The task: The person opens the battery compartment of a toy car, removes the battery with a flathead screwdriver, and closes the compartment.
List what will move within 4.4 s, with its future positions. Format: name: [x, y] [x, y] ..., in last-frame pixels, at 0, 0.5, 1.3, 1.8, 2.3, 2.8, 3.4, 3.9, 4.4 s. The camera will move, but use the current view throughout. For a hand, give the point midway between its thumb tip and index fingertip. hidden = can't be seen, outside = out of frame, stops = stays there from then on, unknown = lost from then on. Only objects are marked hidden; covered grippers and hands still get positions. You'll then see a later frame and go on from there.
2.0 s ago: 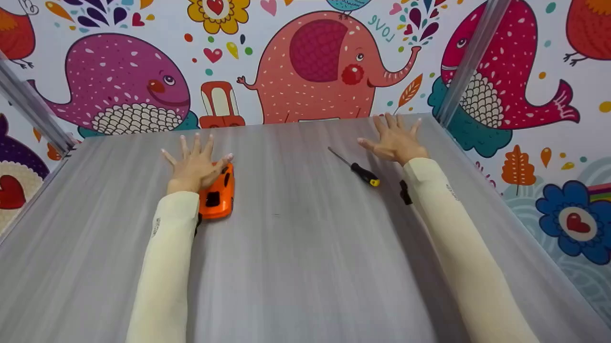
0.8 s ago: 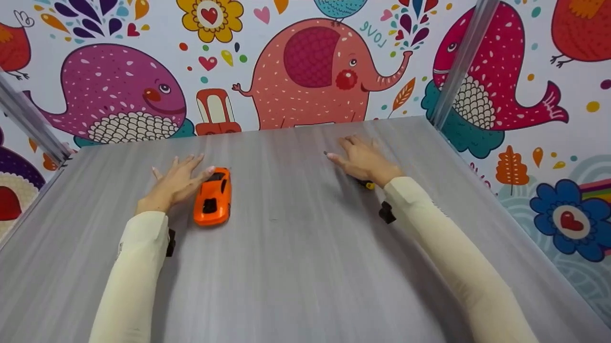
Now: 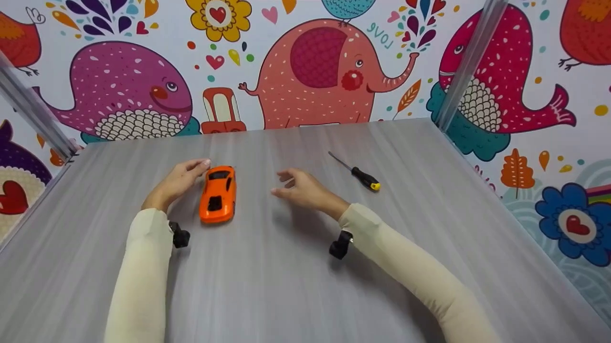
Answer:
orange toy car: [218, 194] [218, 194] [218, 195] [220, 196] [226, 193] [233, 189] [249, 193] [259, 192] [275, 195]
left hand: [210, 165] [210, 170] [214, 176] [212, 177] [211, 173] [213, 172] [223, 181] [232, 180] [247, 196]
right hand: [274, 187] [245, 205] [228, 212] [230, 211] [237, 207] [249, 202] [270, 203] [290, 197] [308, 188]

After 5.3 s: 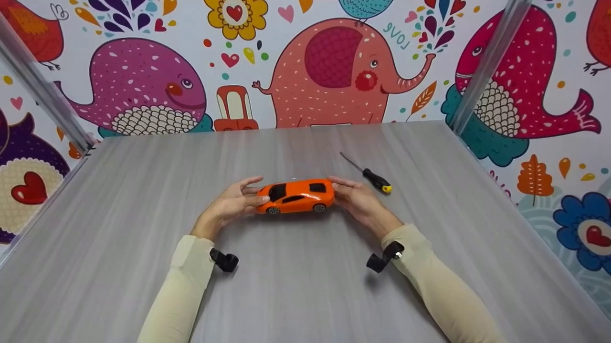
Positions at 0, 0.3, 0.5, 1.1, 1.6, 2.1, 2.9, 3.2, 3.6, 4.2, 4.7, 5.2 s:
black battery cover: hidden hidden hidden hidden hidden [300, 197] [298, 195] [297, 195] [293, 196] [293, 192] [289, 191] [291, 184]
right hand: [329, 186] [328, 187] [327, 190] [326, 199] [327, 197] [330, 190] [328, 189] [326, 190] [322, 196] [321, 197] [316, 202] [315, 202]

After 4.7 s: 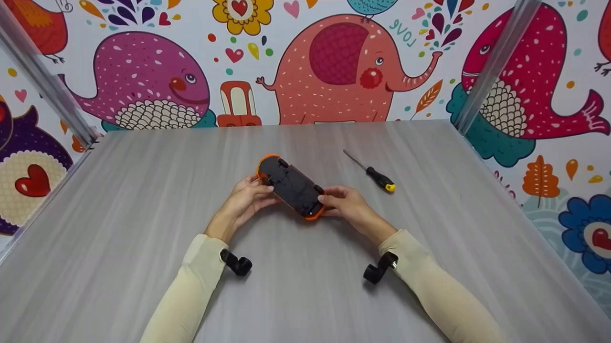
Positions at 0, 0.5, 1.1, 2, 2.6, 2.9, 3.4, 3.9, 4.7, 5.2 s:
left hand: [270, 184] [272, 183] [276, 184] [283, 194] stops
right hand: [319, 199] [318, 200] [314, 203] [313, 201] [303, 188] stops

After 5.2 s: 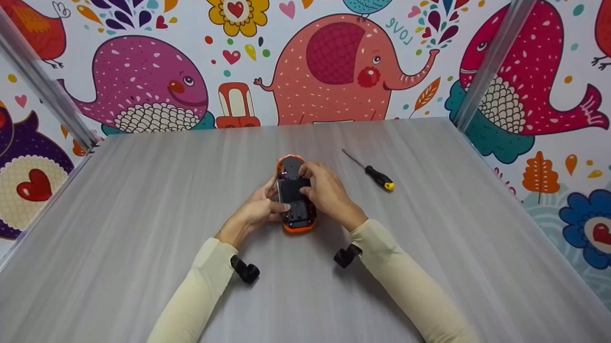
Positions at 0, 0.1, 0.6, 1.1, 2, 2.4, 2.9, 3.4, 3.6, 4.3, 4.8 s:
black battery cover: [294, 191] [294, 191] [295, 188] [302, 159] [333, 162] [334, 166] stops
right hand: [299, 186] [300, 186] [302, 184] [311, 152] [343, 158] [343, 166] [343, 167] [341, 163] [341, 162] [372, 168] [378, 178]

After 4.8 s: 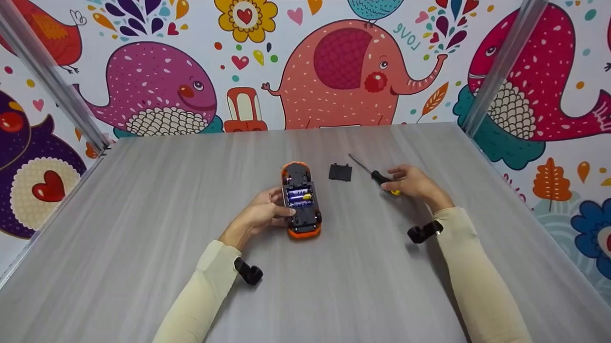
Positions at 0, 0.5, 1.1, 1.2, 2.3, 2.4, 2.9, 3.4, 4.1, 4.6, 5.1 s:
black and yellow screwdriver: [376, 176] [375, 176] [376, 172] [377, 170] [388, 144] [384, 143] [370, 148] [356, 158] [352, 164] [349, 168] [348, 168]
right hand: [384, 183] [382, 189] [386, 186] [387, 183] [394, 136] [392, 135] [385, 135] [372, 147] [367, 153] [365, 157] [362, 158]

